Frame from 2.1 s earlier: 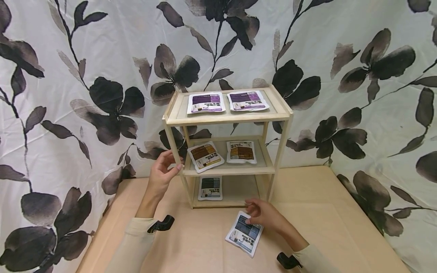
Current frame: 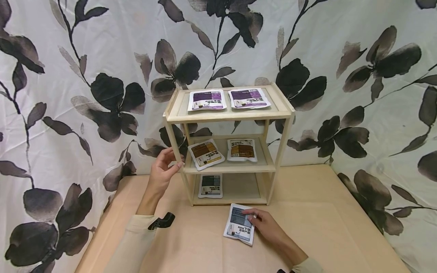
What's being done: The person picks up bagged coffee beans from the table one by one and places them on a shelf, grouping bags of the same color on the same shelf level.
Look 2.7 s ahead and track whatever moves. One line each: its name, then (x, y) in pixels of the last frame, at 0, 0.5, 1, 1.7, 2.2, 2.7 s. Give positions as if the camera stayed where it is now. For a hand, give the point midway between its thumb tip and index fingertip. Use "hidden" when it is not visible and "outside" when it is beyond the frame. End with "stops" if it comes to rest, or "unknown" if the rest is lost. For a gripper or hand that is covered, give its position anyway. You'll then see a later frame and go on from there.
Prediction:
blue and white coffee bag: (240, 224) (241, 223) (240, 218) (239, 201) (238, 190) hidden
right hand: (250, 216) (248, 217) (249, 211) (249, 193) (248, 183) unknown

